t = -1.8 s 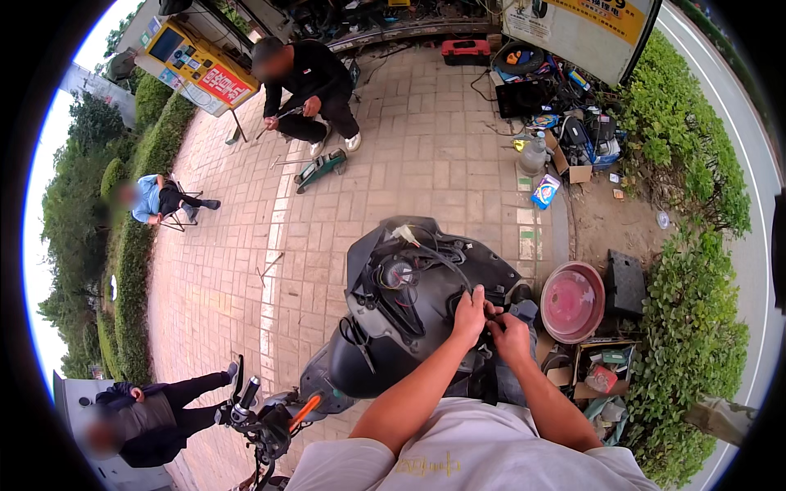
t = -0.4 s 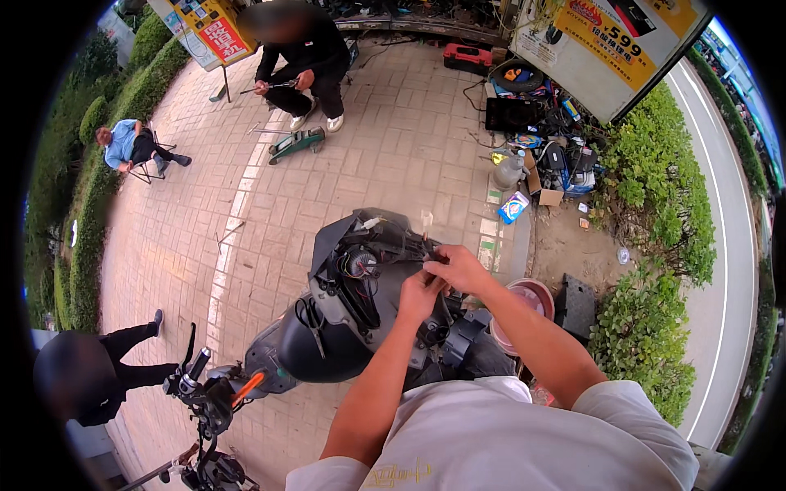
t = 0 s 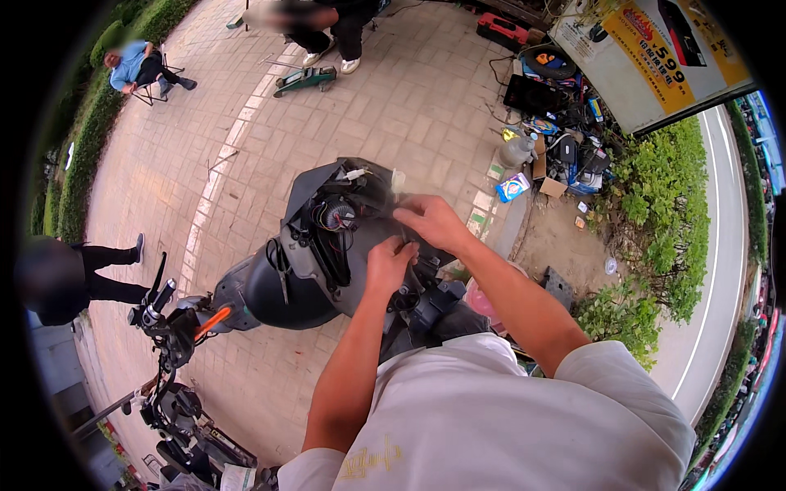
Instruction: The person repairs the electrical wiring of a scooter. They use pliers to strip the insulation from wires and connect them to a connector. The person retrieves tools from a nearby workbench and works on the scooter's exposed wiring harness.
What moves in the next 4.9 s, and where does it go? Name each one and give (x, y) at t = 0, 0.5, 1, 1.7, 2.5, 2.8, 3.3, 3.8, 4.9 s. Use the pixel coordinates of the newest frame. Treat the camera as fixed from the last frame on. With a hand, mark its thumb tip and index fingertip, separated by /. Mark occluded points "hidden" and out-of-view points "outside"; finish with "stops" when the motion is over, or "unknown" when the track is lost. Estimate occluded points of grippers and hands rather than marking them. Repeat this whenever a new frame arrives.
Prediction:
black wiring harness with white connector: (403, 223) (401, 215) (398, 215) (384, 233) (383, 216) (386, 220) (390, 219) (389, 236) (397, 224)
left hand: (413, 246)/(415, 247) (409, 234)/(410, 234) (409, 226)/(409, 224) (392, 235)/(387, 235) (392, 218)/(386, 217) (387, 203)/(388, 199) (394, 219)/(393, 222) (376, 214)/(384, 211) (418, 248)/(415, 254)
right hand: (398, 214)/(400, 214) (396, 197)/(393, 205) (395, 204)/(399, 212) (394, 254)/(395, 247) (388, 241)/(391, 241) (395, 243)/(401, 246) (395, 238)/(400, 238) (428, 256)/(431, 250) (417, 277)/(424, 281)

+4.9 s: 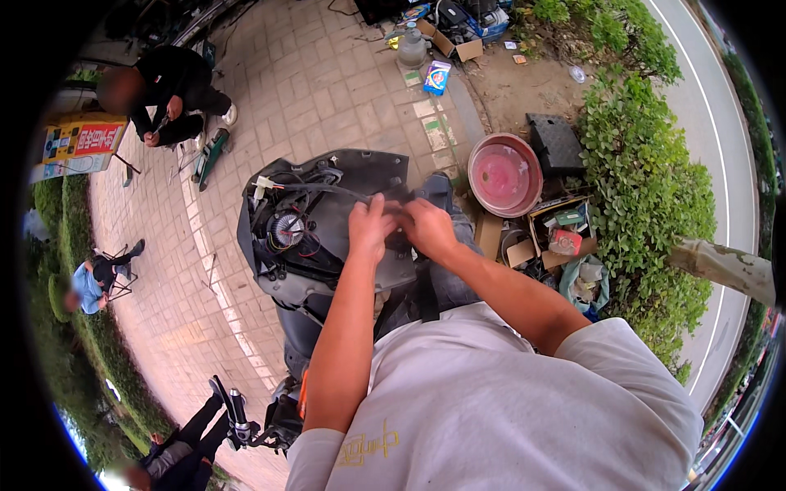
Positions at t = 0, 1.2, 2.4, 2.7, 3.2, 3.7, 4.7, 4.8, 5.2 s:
black wiring harness with white connector: (344, 193) (338, 191) (317, 204) (334, 196) (333, 199) (333, 199) (302, 200) (301, 203) (296, 192)
left hand: (379, 194)/(383, 201) (356, 190)/(358, 185) (286, 202)/(291, 199) (284, 195)/(288, 193) (264, 202)/(270, 200) (254, 196)/(260, 195) (269, 205)/(271, 197) (272, 207)/(274, 201) (284, 199)/(283, 187)
right hand: (400, 218)/(408, 216) (409, 211)/(418, 202) (348, 204)/(353, 198) (387, 212)/(392, 202) (399, 212)/(403, 203) (399, 214)/(405, 205) (307, 206)/(312, 201) (303, 205)/(307, 199) (300, 190)/(301, 186)

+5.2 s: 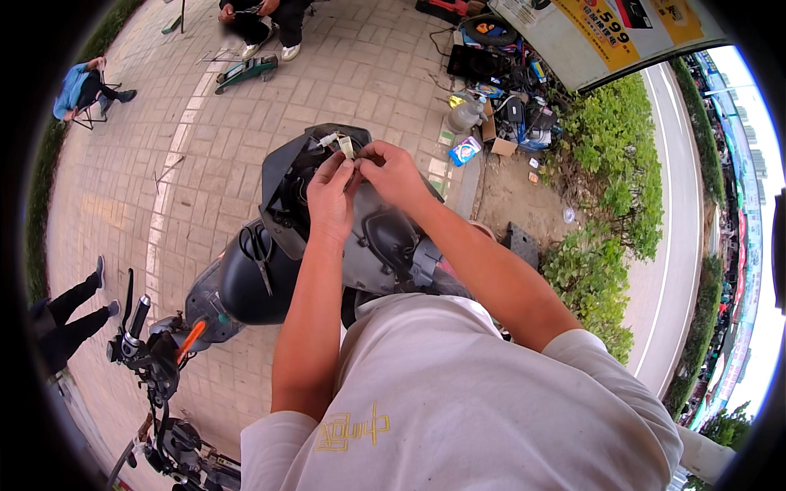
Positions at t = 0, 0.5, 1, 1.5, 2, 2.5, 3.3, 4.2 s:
left hand: (344, 160)/(347, 150) (346, 162)/(353, 156) (350, 164)/(355, 153) (351, 164)/(356, 157) (354, 163)/(354, 151) (355, 154)/(359, 154) (357, 148)/(362, 150) (345, 156)/(355, 161)
right hand: (361, 164)/(360, 161) (359, 166)/(359, 165) (360, 164)/(360, 159) (362, 164)/(362, 167) (368, 167)/(367, 163) (366, 160)/(368, 156) (378, 170)/(380, 166) (374, 176)/(374, 175)

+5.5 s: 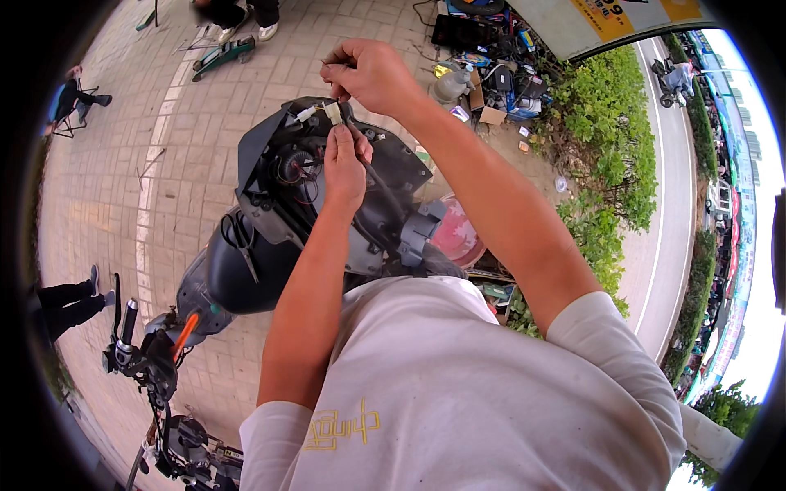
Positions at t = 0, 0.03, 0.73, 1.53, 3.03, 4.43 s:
black wiring harness with white connector: (359, 153) (359, 156) (353, 174) (357, 176) (332, 177) (337, 197)
dark grey scooter body panel: (329, 187) (329, 187) (323, 187) (323, 192) (302, 171) (289, 182)
left hand: (338, 125)/(354, 134) (336, 126)/(353, 133) (396, 210)/(397, 216) (396, 207)/(399, 214) (286, 246)/(282, 243) (347, 203)/(336, 199)
right hand: (324, 74)/(328, 70) (332, 72)/(338, 66) (427, 222)/(425, 214) (430, 224)/(428, 202) (336, 208)/(345, 203) (360, 183)/(352, 170)

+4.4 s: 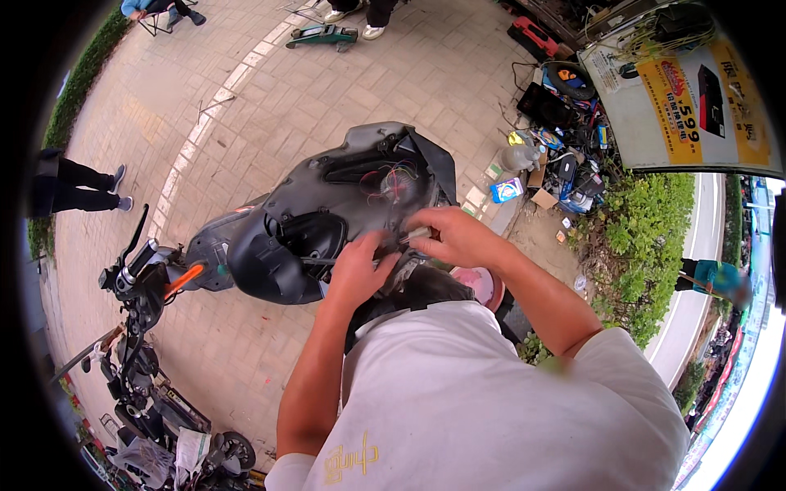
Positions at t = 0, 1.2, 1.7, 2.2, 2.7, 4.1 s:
black wiring harness with white connector: (388, 247) (397, 246) (398, 228) (376, 225) (378, 199) (335, 208)
left hand: (394, 254)/(385, 245) (406, 251)/(393, 247) (401, 231)/(394, 220) (379, 229)/(369, 222) (378, 198)/(372, 198) (345, 217)/(333, 213)
right hand: (415, 247)/(412, 229) (406, 239)/(414, 243) (425, 214)/(414, 203) (381, 191)/(374, 194) (385, 170)/(381, 172) (328, 193)/(339, 202)

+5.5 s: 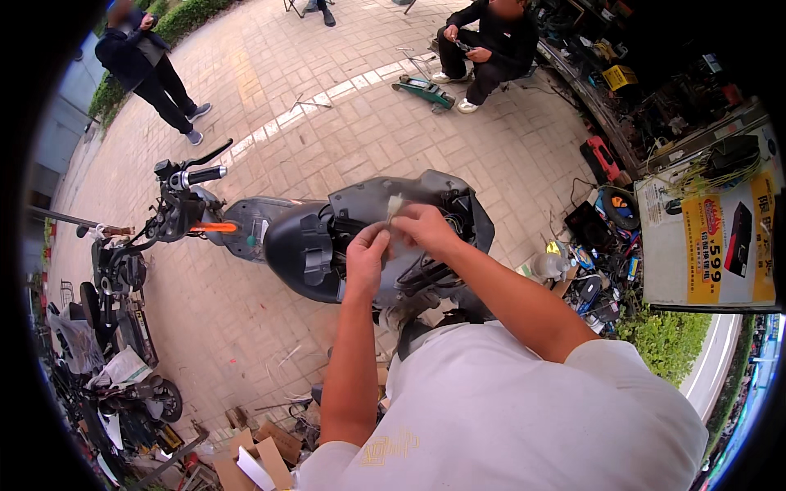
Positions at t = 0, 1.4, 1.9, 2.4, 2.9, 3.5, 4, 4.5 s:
left hand: (387, 232)/(392, 225) (527, 177)/(516, 179) (511, 82)/(513, 89) (574, 104)/(572, 107) (518, 99)/(516, 102) (567, 51)/(565, 55) (577, 90)/(575, 96) (587, 61)/(582, 64)
right hand: (394, 218)/(393, 217) (591, 153)/(575, 146) (583, 230)/(583, 238) (569, 203)/(568, 213) (647, 99)/(645, 103) (690, 82)/(695, 83) unknown

